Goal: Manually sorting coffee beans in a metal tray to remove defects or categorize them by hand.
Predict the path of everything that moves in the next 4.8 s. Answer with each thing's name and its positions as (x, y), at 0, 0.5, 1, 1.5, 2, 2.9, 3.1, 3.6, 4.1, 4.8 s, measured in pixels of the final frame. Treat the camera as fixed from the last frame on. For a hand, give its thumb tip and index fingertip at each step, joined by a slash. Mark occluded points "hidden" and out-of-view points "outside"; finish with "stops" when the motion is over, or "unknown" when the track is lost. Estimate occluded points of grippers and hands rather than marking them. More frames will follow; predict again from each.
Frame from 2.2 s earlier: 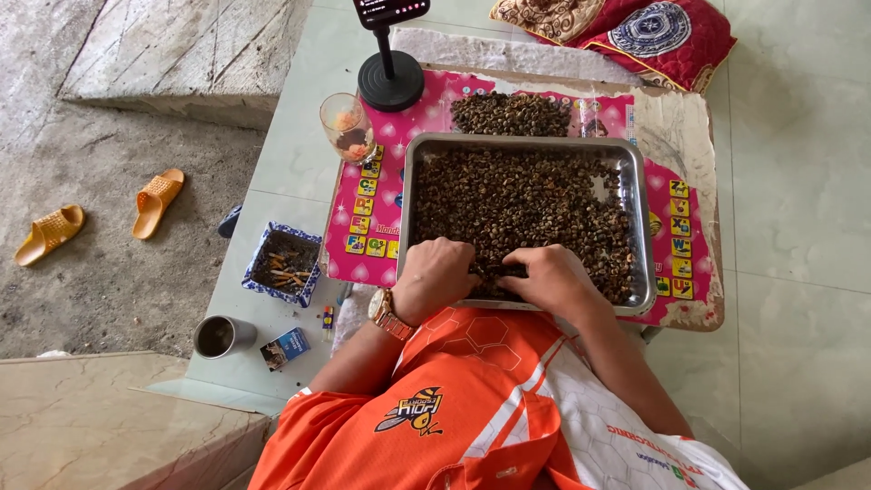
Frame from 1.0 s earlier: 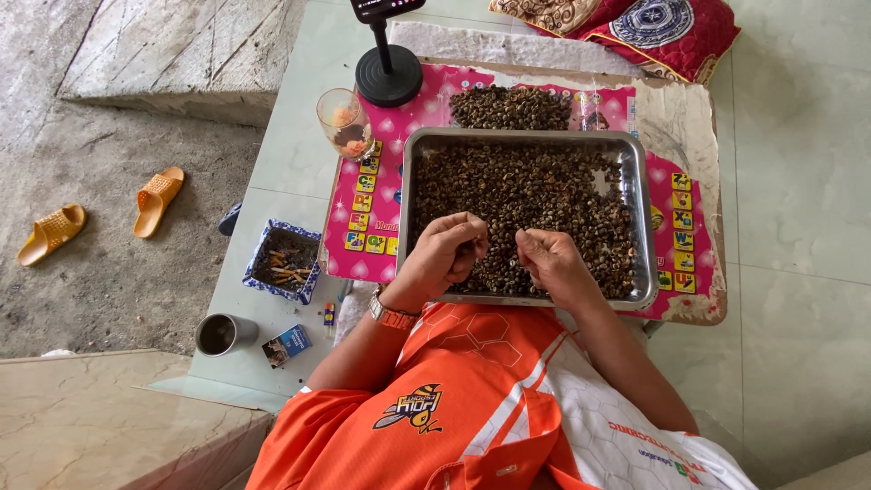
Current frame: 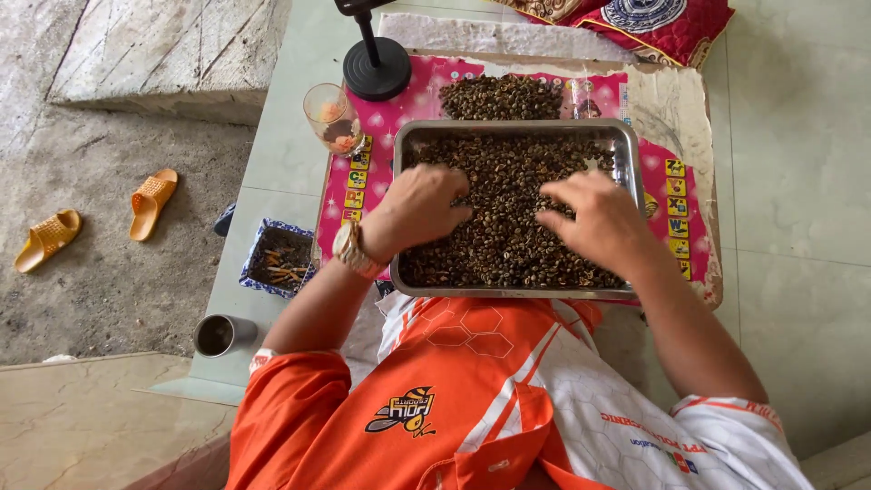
small handful of coffee beans: hidden hidden hidden hidden (537, 240) (539, 236) (540, 235) (527, 244) (515, 252) hidden
left hand: (466, 206)/(456, 196) (469, 252)/(471, 251) (460, 236)/(465, 232) (472, 258)/(463, 256) (453, 218)/(463, 219) (465, 242)/(459, 241) (451, 227)/(463, 239) (481, 262)/(477, 259) (434, 216)/(442, 219) (481, 256)/(469, 254)
right hand: (541, 209)/(544, 188) (504, 270)/(501, 262) (543, 217)/(527, 218) (498, 265)/(499, 262) (543, 226)/(526, 227) (520, 237)/(521, 244) (549, 224)/(536, 221) (500, 254)/(501, 239) (497, 255)/(497, 255) (531, 223)/(515, 250)

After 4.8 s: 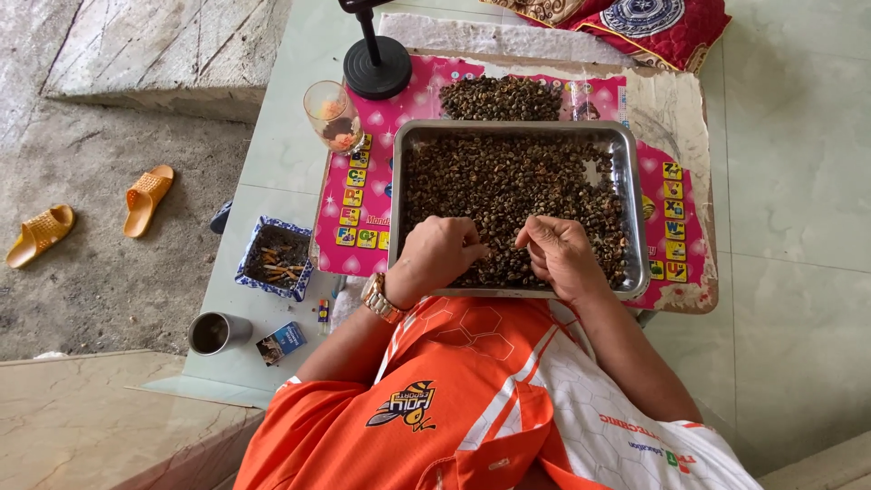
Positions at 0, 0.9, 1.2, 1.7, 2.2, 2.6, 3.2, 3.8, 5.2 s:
left hand: (482, 251)/(470, 249) (485, 172)/(479, 160) (456, 259)/(449, 236) (478, 243)/(474, 241) (482, 262)/(483, 253) (464, 235)/(467, 228) (473, 266)/(466, 254) (449, 218)/(442, 230) (477, 268)/(468, 261)
right hand: (532, 219)/(516, 245) (537, 166)/(548, 141) (519, 258)/(525, 230) (507, 235)/(509, 233) (505, 238)/(509, 245) (496, 267)/(501, 254) (543, 225)/(533, 223) (490, 270)/(496, 244) (499, 265)/(496, 262)

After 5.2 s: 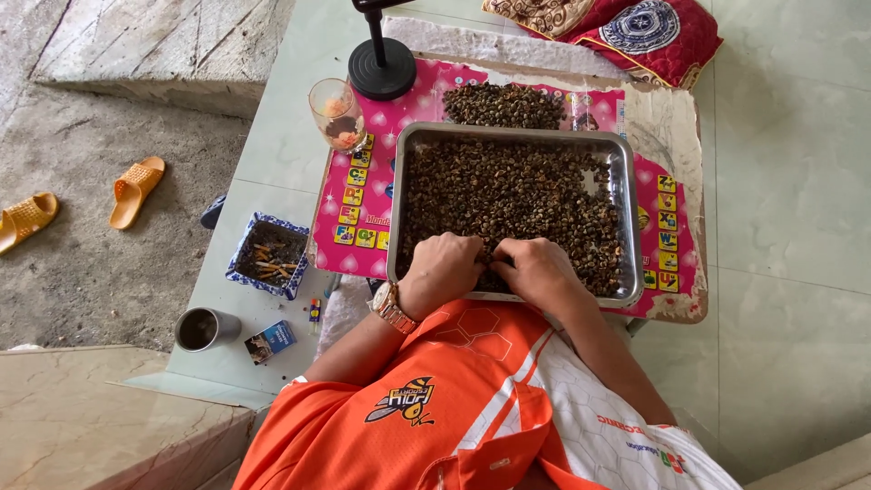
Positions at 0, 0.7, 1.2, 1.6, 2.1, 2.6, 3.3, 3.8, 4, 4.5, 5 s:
left hand: (475, 267)/(467, 261) (479, 265)/(478, 256) (479, 246)/(479, 246) (483, 255)/(477, 249) (484, 249)/(479, 246) (483, 253)/(479, 250) (467, 215)/(468, 231) (486, 253)/(488, 248) (483, 271)/(477, 261) (479, 236)/(479, 245) (491, 238)/(478, 250)
right hand: (498, 265)/(495, 262) (514, 245)/(512, 239) (503, 249)/(501, 247) (529, 236)/(521, 235) (496, 262)/(501, 245) (510, 232)/(514, 246) (506, 268)/(510, 253) (541, 227)/(543, 238) (530, 225)/(540, 257) (504, 268)/(505, 260) (519, 236)/(516, 248)

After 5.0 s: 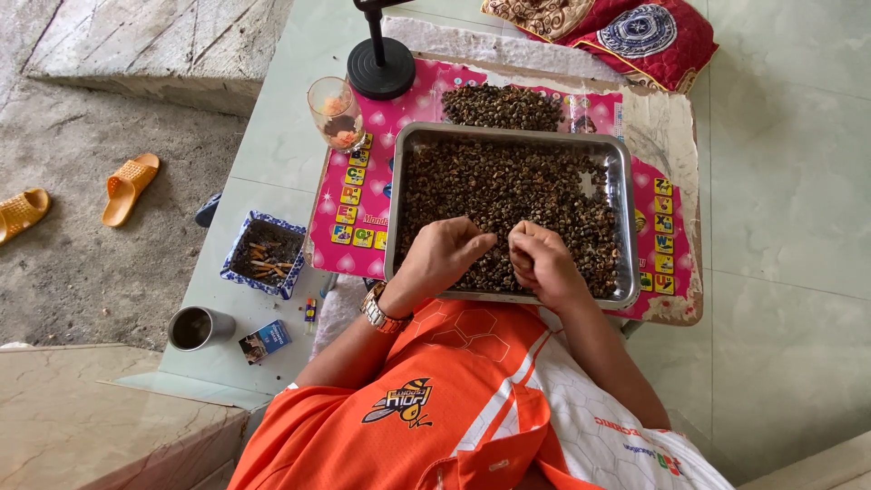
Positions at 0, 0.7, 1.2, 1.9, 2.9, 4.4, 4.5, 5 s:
left hand: (489, 238)/(476, 250) (467, 233)/(469, 240) (479, 267)/(464, 258) (477, 243)/(469, 245) (492, 246)/(491, 257) (482, 262)/(472, 248) stops
right hand: (517, 236)/(514, 248) (526, 230)/(506, 221) (521, 250)/(510, 236) (506, 251)/(509, 251) (571, 247)/(590, 291) (522, 257)/(519, 249) (517, 266)/(514, 257) (510, 254)/(512, 252)

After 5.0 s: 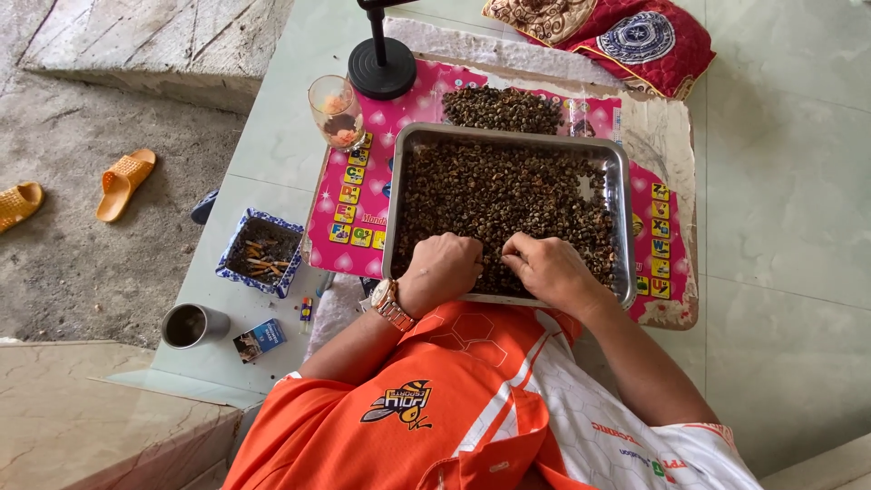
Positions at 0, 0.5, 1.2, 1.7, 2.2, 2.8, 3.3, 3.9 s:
left hand: (475, 267)/(468, 267) (483, 272)/(474, 272) (467, 216)/(473, 230) (491, 256)/(485, 260) (486, 263)/(478, 261) (491, 259)/(466, 268) (486, 270)/(476, 253) (475, 219)/(478, 228)
right hand: (507, 258)/(509, 256) (534, 224)/(528, 242) (504, 261)/(510, 263) (544, 204)/(541, 230) (513, 236)/(528, 254) (511, 252)/(514, 256) (500, 264)/(506, 258) (546, 212)/(556, 227)

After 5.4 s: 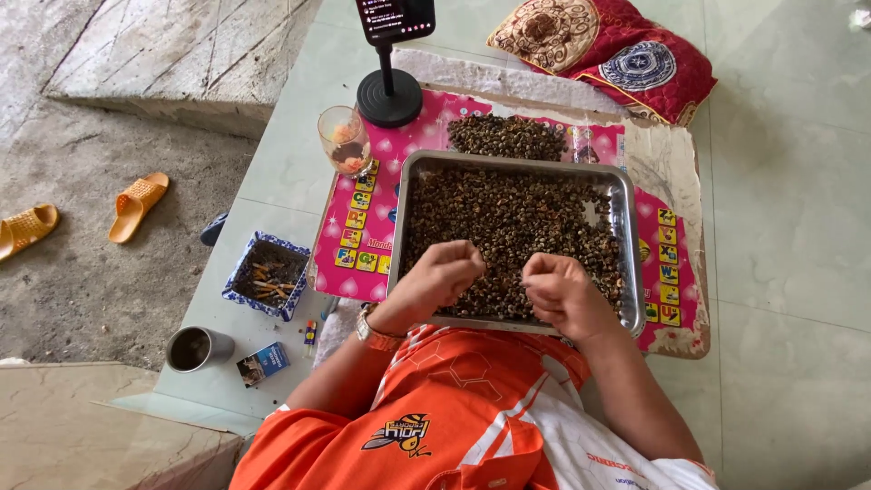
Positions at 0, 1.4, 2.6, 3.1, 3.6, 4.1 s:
left hand: (477, 266)/(479, 267) (486, 264)/(489, 245) (493, 248)/(494, 237) (498, 261)/(500, 245) (506, 223)/(499, 227) (502, 223)/(490, 232)
right hand: (530, 279)/(527, 282) (499, 264)/(511, 234) (516, 257)/(511, 244) (534, 242)/(530, 247) (513, 259)/(514, 245) (517, 255)/(520, 251)

